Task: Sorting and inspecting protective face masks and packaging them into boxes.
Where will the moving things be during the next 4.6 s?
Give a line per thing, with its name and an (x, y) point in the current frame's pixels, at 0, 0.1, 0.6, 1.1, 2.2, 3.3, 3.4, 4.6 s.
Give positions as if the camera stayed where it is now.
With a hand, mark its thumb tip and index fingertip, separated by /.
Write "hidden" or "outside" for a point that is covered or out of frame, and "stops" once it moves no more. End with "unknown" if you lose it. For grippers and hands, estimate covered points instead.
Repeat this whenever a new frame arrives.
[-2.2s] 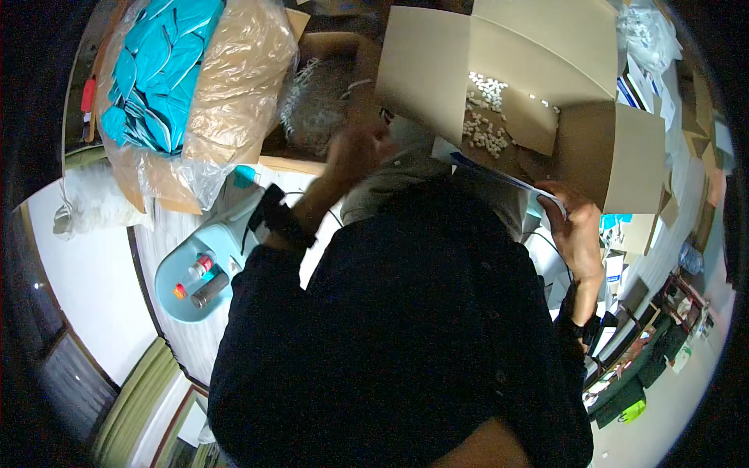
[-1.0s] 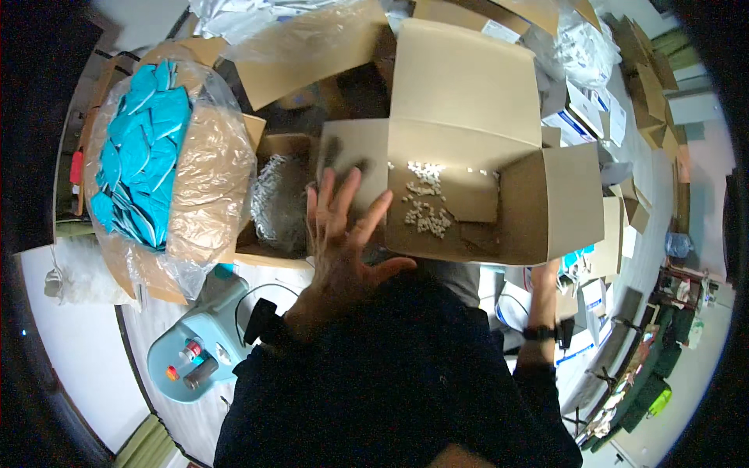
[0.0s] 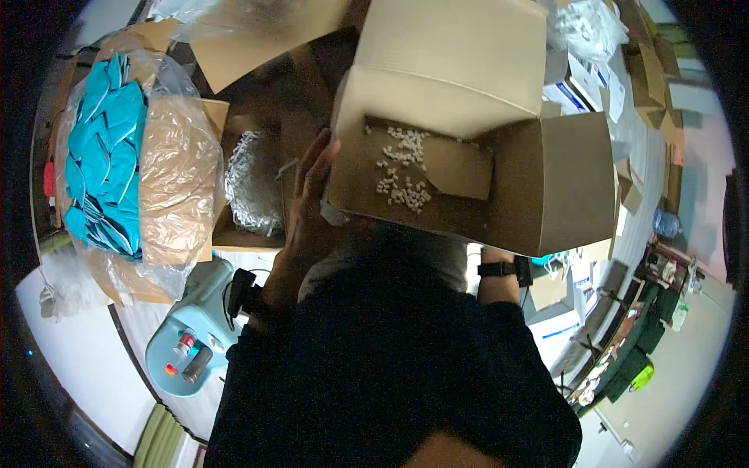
white cardboard mask box with blue label: (451, 164) (443, 154) (413, 95) (403, 91) (336, 49) (344, 55) (343, 52) (368, 50)
left hand: (379, 212)/(334, 140) (375, 195)/(330, 123) (337, 75)/(329, 55) (328, 62)/(337, 64) (289, 51)/(305, 56) (301, 68)/(311, 70) (301, 67)/(310, 69) (317, 68)/(317, 69)
right hand: (517, 194)/(499, 180) (518, 184)/(499, 170) (501, 106)/(479, 100) (481, 115)/(462, 111) (397, 55)/(396, 64) (394, 46)/(392, 41) (396, 45)/(394, 40) (422, 50)/(425, 49)

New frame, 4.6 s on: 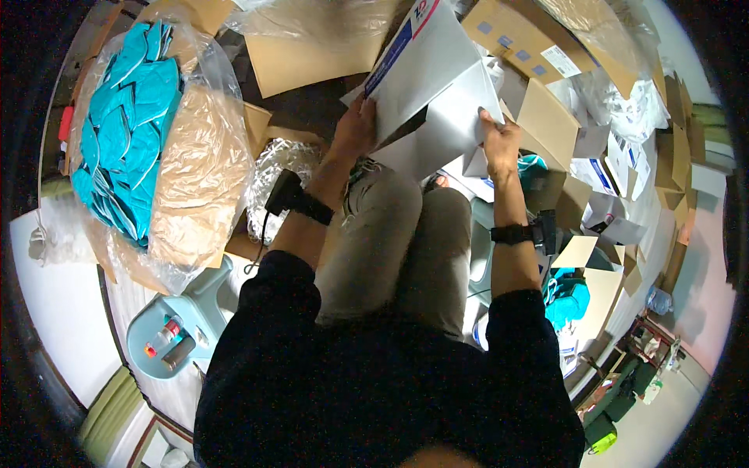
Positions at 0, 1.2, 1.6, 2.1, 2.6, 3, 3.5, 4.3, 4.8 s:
white cardboard mask box with blue label: (427, 94) (428, 91) (439, 77) (452, 82) (527, 197) (529, 201) (503, 224) (482, 230) (475, 212)
left hand: (370, 99)/(368, 97) (389, 135)/(369, 117) (407, 133)/(403, 110) (454, 191)/(452, 152) (422, 153)/(428, 145) (423, 223)/(420, 199) (394, 223)/(396, 215) (367, 259)/(382, 251) (345, 222)/(367, 205)
right hand: (483, 110)/(485, 108) (464, 121)/(467, 119) (439, 140)/(448, 128) (434, 175)/(437, 150) (526, 249)/(521, 238) (504, 256)/(500, 244) (538, 265)/(536, 250) (557, 278)/(552, 261) (547, 274)/(541, 259)

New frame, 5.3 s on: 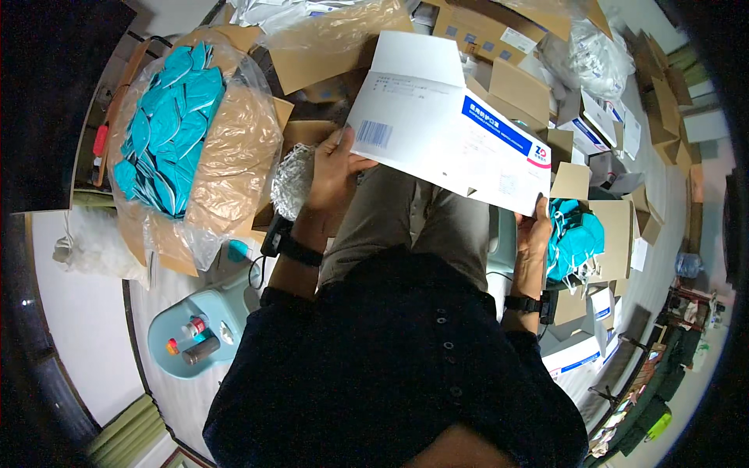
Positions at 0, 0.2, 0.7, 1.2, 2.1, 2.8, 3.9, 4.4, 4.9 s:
white cardboard mask box with blue label: (451, 135) (456, 136) (428, 172) (426, 177) (415, 153) (417, 102) (404, 95) (412, 111) (420, 120)
left hand: (353, 130)/(365, 131) (358, 141)/(359, 135) (322, 151)/(341, 149) (344, 141)/(363, 141) (318, 125)/(339, 128) (317, 90)/(338, 105) (336, 86)/(346, 92) (341, 108)/(353, 122) (327, 140)/(351, 150)
right hand: (544, 198)/(534, 188) (549, 201)/(541, 190) (498, 230)/(506, 200) (547, 238)/(538, 193) (523, 158)/(501, 151) (501, 130)/(487, 123) (472, 87)/(460, 96) (487, 109)/(473, 119) (507, 166)/(495, 151)

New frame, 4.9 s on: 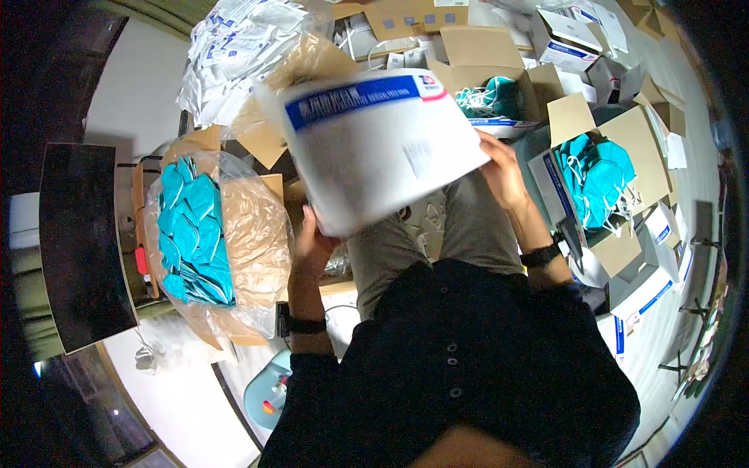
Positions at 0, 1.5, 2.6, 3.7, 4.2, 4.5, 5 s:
white cardboard mask box with blue label: (377, 146) (379, 201) (398, 207) (385, 210) (404, 163) (563, 34) (704, 158)
left hand: (307, 207)/(336, 201) (312, 244)/(312, 233) (348, 252)/(344, 240) (324, 265)/(322, 266) (260, 263)/(280, 239) (354, 241)/(357, 222) (383, 226)/(390, 221)
right hand: (484, 145)/(467, 134) (526, 172)/(512, 171) (445, 198)/(441, 196) (371, 148)/(357, 121) (421, 198)/(387, 168) (629, 115)/(629, 102) (688, 167)/(715, 157)

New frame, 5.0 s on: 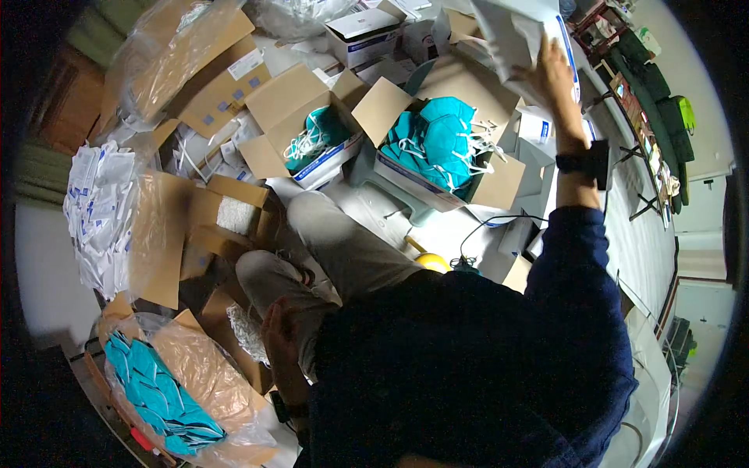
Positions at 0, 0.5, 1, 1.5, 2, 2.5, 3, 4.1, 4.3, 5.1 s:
bunch of teal face masks: (451, 135) (437, 138) (442, 152) (475, 95) (326, 191) (297, 306) (270, 351) stops
teal face mask with white straps: hidden hidden hidden hidden hidden hidden (279, 292) (257, 248) (258, 246) (282, 211)
left hand: (276, 310)/(280, 301) (285, 317)/(291, 311) (294, 312)/(303, 308) (291, 310)/(301, 304) (263, 297)/(271, 282) (302, 299)/(285, 294) (259, 307)/(253, 305) (292, 282)/(288, 276) (311, 270)/(304, 261) (251, 314)/(277, 318)
right hand: (515, 64)/(537, 30) (441, 142)/(452, 102) (452, 155)/(451, 137) (493, 97)/(495, 85) (399, 146)/(388, 110) (338, 260)/(324, 254) (304, 282)/(301, 280) (284, 249)/(279, 249) (283, 252)/(278, 252) (315, 206)/(322, 215)

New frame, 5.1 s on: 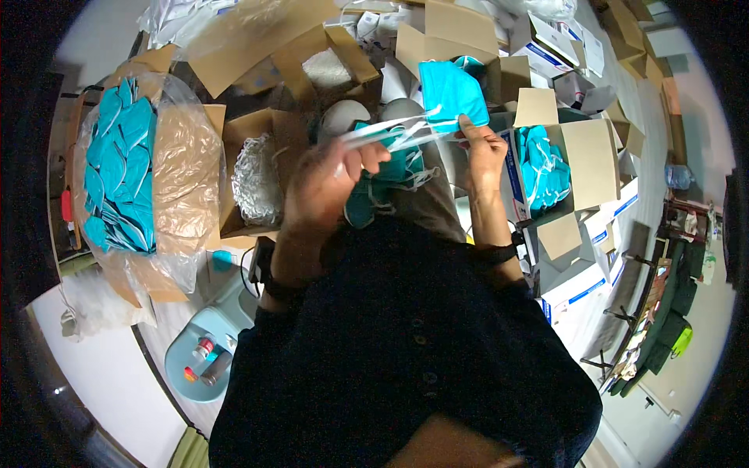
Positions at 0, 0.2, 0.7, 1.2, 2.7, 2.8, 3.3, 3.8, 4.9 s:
teal face mask with white straps: (453, 96) (427, 138) (398, 143) (458, 176) (473, 182) (465, 181) (424, 182) (439, 175) (453, 186)
teal face mask with white straps: hidden hidden hidden hidden (395, 145) (406, 145) (418, 124) (428, 138) (409, 161)
left hand: (348, 145)/(368, 171) (373, 142)/(388, 168) (392, 158)/(394, 179) (392, 203)/(389, 222) (368, 131)/(364, 131) (373, 127)/(372, 128) (420, 165)/(424, 158) (355, 148)/(364, 153) (401, 174)/(393, 188)
right hand: (459, 120)/(456, 131) (457, 134)/(464, 128) (399, 154)/(404, 156) (491, 109)/(493, 115) (465, 153)/(468, 135) (440, 156)/(446, 138) (441, 111)/(434, 118) (452, 124)/(455, 132) (427, 149)/(437, 153)

